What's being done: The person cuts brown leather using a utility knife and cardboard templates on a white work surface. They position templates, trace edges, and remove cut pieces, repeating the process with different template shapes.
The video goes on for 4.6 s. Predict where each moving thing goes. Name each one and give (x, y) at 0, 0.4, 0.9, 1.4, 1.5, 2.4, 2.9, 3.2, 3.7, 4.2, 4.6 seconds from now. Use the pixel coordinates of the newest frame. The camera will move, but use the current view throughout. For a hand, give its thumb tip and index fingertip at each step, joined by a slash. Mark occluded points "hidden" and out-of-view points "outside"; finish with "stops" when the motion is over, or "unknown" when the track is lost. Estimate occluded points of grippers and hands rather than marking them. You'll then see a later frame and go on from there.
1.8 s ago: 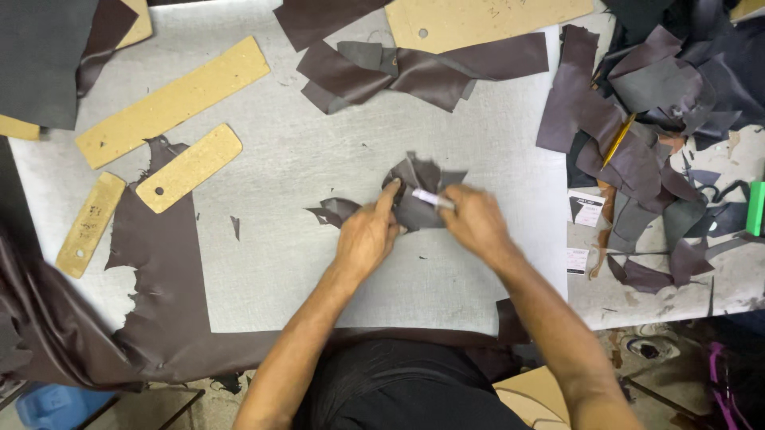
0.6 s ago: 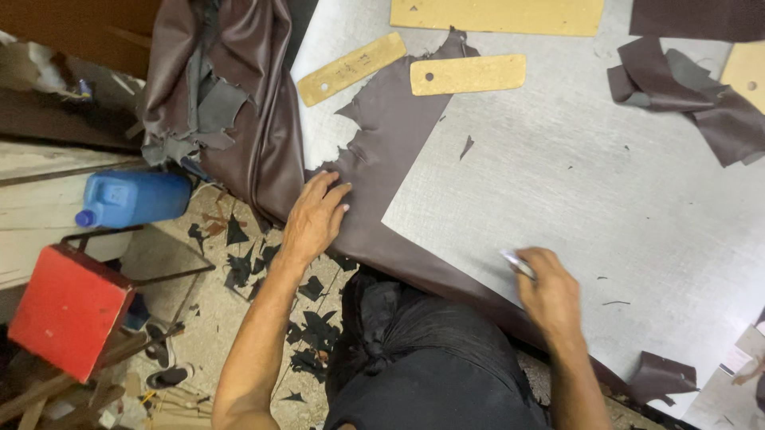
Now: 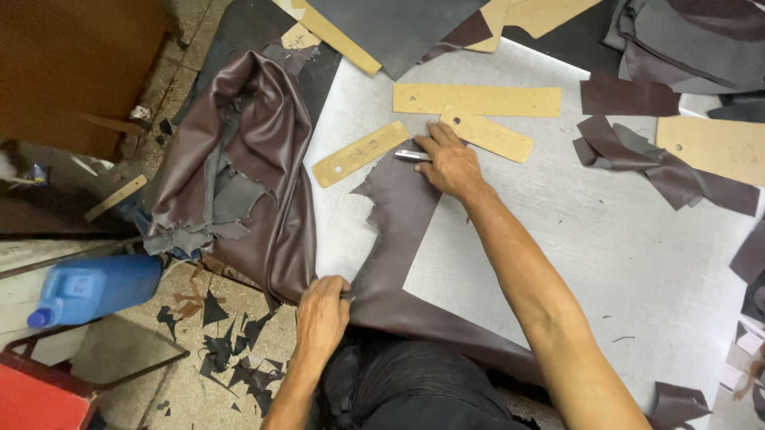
metal utility knife: (412, 155) (391, 175) (607, 385) (723, 313) (730, 319) outside outside outside (718, 338) (732, 357) (728, 347)
large ragged brown leather hide: (392, 245) (365, 256) (521, 354) (617, 259) (616, 258) (611, 276) (566, 351) (581, 262) (557, 254) (559, 259) (553, 255)
short rounded cardboard template with hole: (488, 134) (505, 174) stops
left hand: (348, 296)/(341, 288) (289, 308)/(289, 298) (361, 319)/(368, 312) (615, 212)/(626, 195) (601, 236)/(608, 210) (533, 272)/(521, 276) (476, 361)/(470, 354) (531, 246)/(523, 238) (531, 237)/(530, 222) (578, 299)/(585, 261) (584, 313)/(587, 265)
right hand: (419, 169)/(413, 142) (409, 175)/(399, 158) (590, 376)/(585, 374) (717, 315)/(726, 310) (717, 321)/(727, 314) (757, 326)/(760, 331) (754, 300)/(746, 292) outside (708, 330)/(725, 330) (733, 344)/(751, 342) (733, 330)/(743, 329)

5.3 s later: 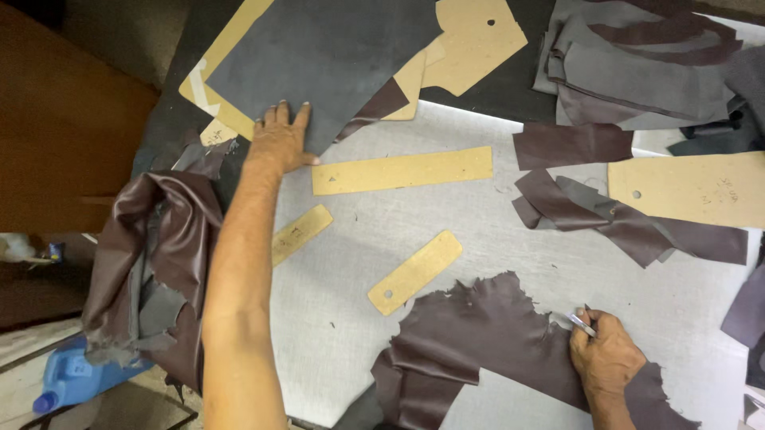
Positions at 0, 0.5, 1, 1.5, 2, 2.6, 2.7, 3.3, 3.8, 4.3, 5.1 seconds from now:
metal utility knife: (578, 324) (584, 332) (574, 334) (579, 352) (577, 337) outside outside outside outside (635, 429) (527, 342)
long rectangular cardboard template: (402, 171) (402, 171) (402, 171) (402, 171) (411, 175) (410, 421) outside (567, 413) (577, 377) (572, 364) (569, 382)
grey leather panel with cardboard backing: (317, 66) (269, 22) (277, 73) (282, 108) stops
angular cardboard template: (408, 90) (408, 90) (408, 90) (341, 45) (406, 92) stops
left hand: (313, 162)/(307, 105) (194, 39)/(219, 26) (312, 150)/(307, 102) (314, 64)/(318, 43) (391, 195)/(393, 159) (444, 423)/(433, 425) outside (459, 356)/(458, 349) (478, 352)/(478, 330) (484, 348)/(483, 327) (534, 429)/(530, 376)
right hand: (580, 311)/(591, 322) (580, 321)/(593, 330) (573, 319)/(584, 332) (581, 340)/(591, 350) (579, 322)/(589, 332) outside outside outside outside/(651, 417) (637, 414)/(653, 405) (545, 360)/(536, 343)

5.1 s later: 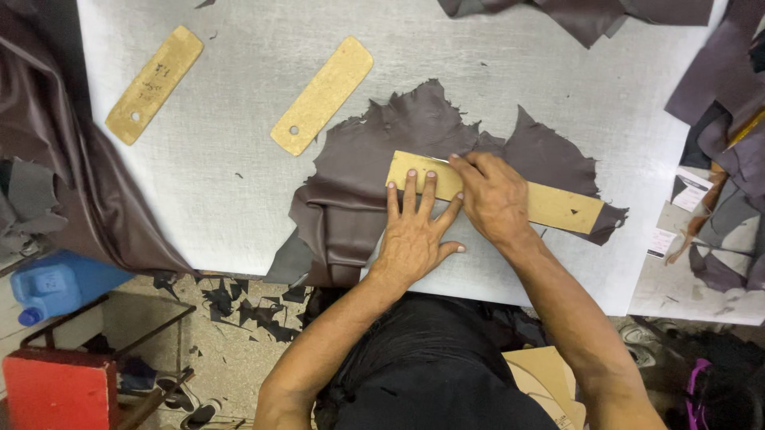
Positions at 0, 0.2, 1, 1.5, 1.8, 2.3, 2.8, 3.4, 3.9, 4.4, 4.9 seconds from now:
metal utility knife: (447, 161) (409, 150) (593, 218) (575, 278) (522, 258) (411, 206) (407, 217) (611, 243) (610, 226) (726, 188) (697, 28)
long rectangular cardboard template: (494, 192) (497, 193) (484, 197) (473, 198) (514, 201) (512, 207) (509, 204) (503, 192) (489, 149) (363, 128) (363, 128)
brown leather strip: hidden hidden hidden hidden hidden hidden hidden hidden (519, 200) (569, 187) (520, 133)
brown leather strip: (522, 6) (522, 6) (522, 6) (522, 6) (522, 6) (522, 6) (522, 6) (522, 6) (522, 6) (522, 6) (521, 27)
brown leather strip: (636, 14) (636, 14) (636, 14) (636, 14) (636, 14) (636, 14) (636, 14) (636, 14) (636, 14) (636, 14) (623, 42)
left hand: (464, 248)/(458, 198) (461, 246)/(458, 205) (537, 254)/(555, 210) (548, 237)/(571, 208) (468, 187)/(476, 191) (464, 186)/(475, 190) (449, 179)/(492, 195) (435, 163)/(485, 180) (429, 183)/(426, 168) (495, 197)/(494, 172) (522, 73)/(526, 38)
right hand: (469, 177)/(456, 159) (429, 169)/(416, 144) (595, 236)/(603, 221) (574, 278)/(581, 264) (513, 273)/(524, 259) (406, 204)/(411, 196) (415, 231)/(412, 212) (567, 239)/(549, 218) (604, 228)/(621, 214) (702, 173)/(713, 167) (674, 46)/(699, 42)

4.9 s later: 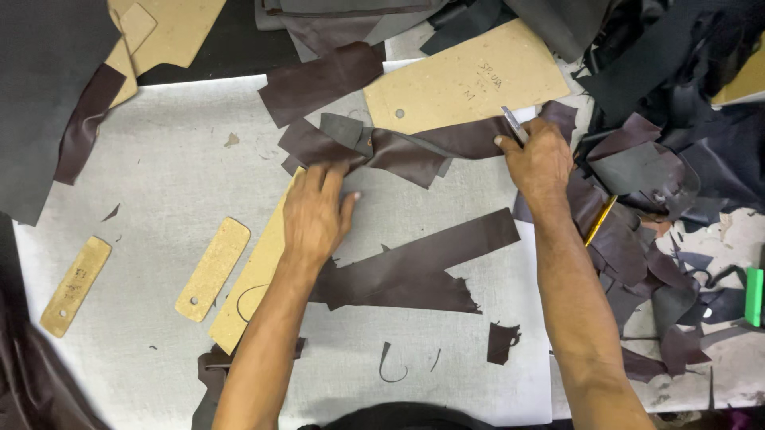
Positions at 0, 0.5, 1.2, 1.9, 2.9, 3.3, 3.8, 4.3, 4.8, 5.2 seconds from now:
metal utility knife: (515, 125) (511, 151) (435, 109) (480, 162) (480, 282) (483, 287) (681, 292) outside (680, 363) (675, 312)
brown leather strip: (361, 150) (298, 191) (336, 140) (343, 187) (375, 193) stops
brown leather strip: (466, 140) (510, 102) (533, 88) (533, 88) (415, 288) (411, 309) (405, 302) (387, 300) (385, 291) (401, 298)
short brown leather piece with grey back: (345, 131) (426, 111) (325, 111) (256, 111) stops
grey leather scrap: hidden hidden hidden (681, 293) (681, 293) (681, 293) (655, 287) (754, 369) (670, 361) (729, 307)
left hand: (350, 200)/(341, 174) (270, 188)/(260, 170) (263, 153)/(252, 147) (311, 204)/(292, 185) (370, 302)/(367, 290) (339, 334)/(344, 319) (332, 317)/(331, 300) (318, 314)/(317, 303) (316, 305)/(317, 295) (333, 311)/(332, 300)
right hand: (501, 142)/(522, 135) (493, 153)/(506, 139) (402, 117)/(412, 111) (488, 164)/(505, 145) (464, 273)/(478, 277) (485, 288)/(498, 276) (668, 273)/(677, 272) (764, 357)/(739, 356) (674, 351)/(671, 345) (662, 300)/(679, 292)

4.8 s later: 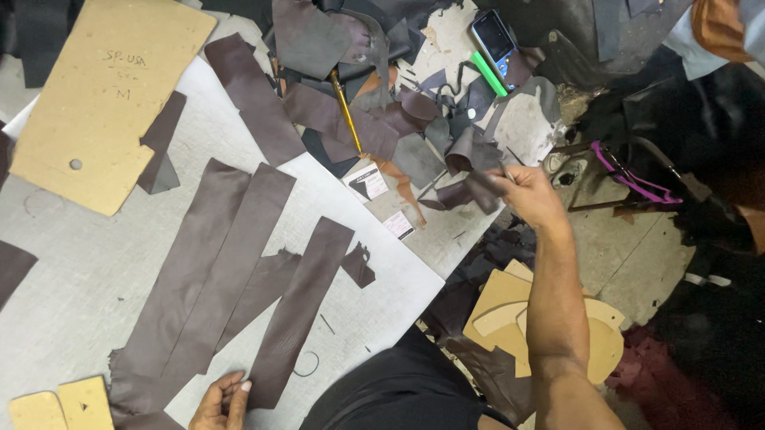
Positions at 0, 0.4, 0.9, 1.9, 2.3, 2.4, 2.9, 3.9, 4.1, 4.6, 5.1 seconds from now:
metal utility knife: (508, 174) (454, 153) outside (316, 229) (297, 213) (266, 191) (263, 176) (208, 253) (298, 214) (324, 212) (282, 158)
brown leather strip: (233, 265) (233, 265) (233, 265) (233, 265) (233, 265) (227, 266) (223, 270) (124, 318) (208, 314) (273, 310) (173, 274)
brown leather strip: (185, 257) (185, 257) (185, 257) (185, 257) (185, 257) (185, 257) (185, 257) (119, 314) (209, 306) (273, 305) (170, 269)
brown leather strip: (300, 313) (316, 306) (319, 303) (294, 300) (306, 301) (306, 301) (306, 301) (306, 301) (306, 301) (300, 296) (190, 269)
grey leather scrap: (484, 189) (443, 136) outside hidden hidden hidden hidden hidden hidden hidden hidden
left hand: (246, 383)/(240, 375) (262, 375)/(256, 367) (263, 373)/(256, 364) (212, 397)/(204, 395) (174, 382)/(166, 389) (170, 373)/(156, 384) (165, 372)/(147, 376) (127, 371)/(71, 368) (188, 372)/(175, 359) (256, 367)/(236, 368) (111, 339)/(91, 333)
right hand: (498, 171)/(495, 167) (441, 153)/(444, 137) (439, 4)/outside (312, 231)/(318, 223) (290, 218)/(289, 205) (270, 202)/(267, 184) (264, 191)/(265, 178) (224, 259)/(218, 246) (282, 244)/(281, 231) (326, 221)/(323, 201) (275, 177)/(276, 162)

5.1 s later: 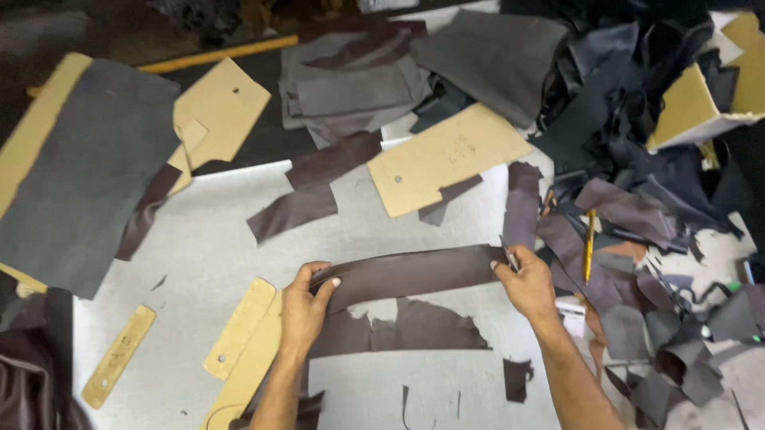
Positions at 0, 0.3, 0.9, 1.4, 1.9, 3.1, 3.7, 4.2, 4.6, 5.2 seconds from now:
metal utility knife: (510, 257) (514, 276) (445, 283) (466, 289) (338, 282) outside (513, 372) (604, 329) (472, 338) (454, 297)
large ragged brown leather hide: (359, 332) (359, 332) (319, 286) (319, 292) (313, 308) outside (344, 416) (350, 283) (354, 280) (327, 389)
long rectangular cardboard template: (247, 376) (247, 376) (235, 315) (130, 344) stops
brown leather strip: (412, 274) (366, 236) stops
brown leather strip: (412, 269) (366, 233) stops
brown leather strip: (412, 277) (367, 238) stops
left hand: (335, 277)/(327, 264) (297, 286)/(286, 270) (248, 329)/(228, 309) (208, 374)/(203, 361) (213, 425)/(206, 423) outside outside (208, 360)/(177, 346) (240, 375)/(221, 378) outside
right hand: (495, 264)/(502, 256) (494, 274)/(507, 258) (438, 291)/(451, 270) (456, 293)/(465, 281) (326, 293)/(340, 270) outside (648, 326)/(641, 314) (577, 329)/(586, 325) (465, 340)/(475, 334) (444, 312)/(463, 287)

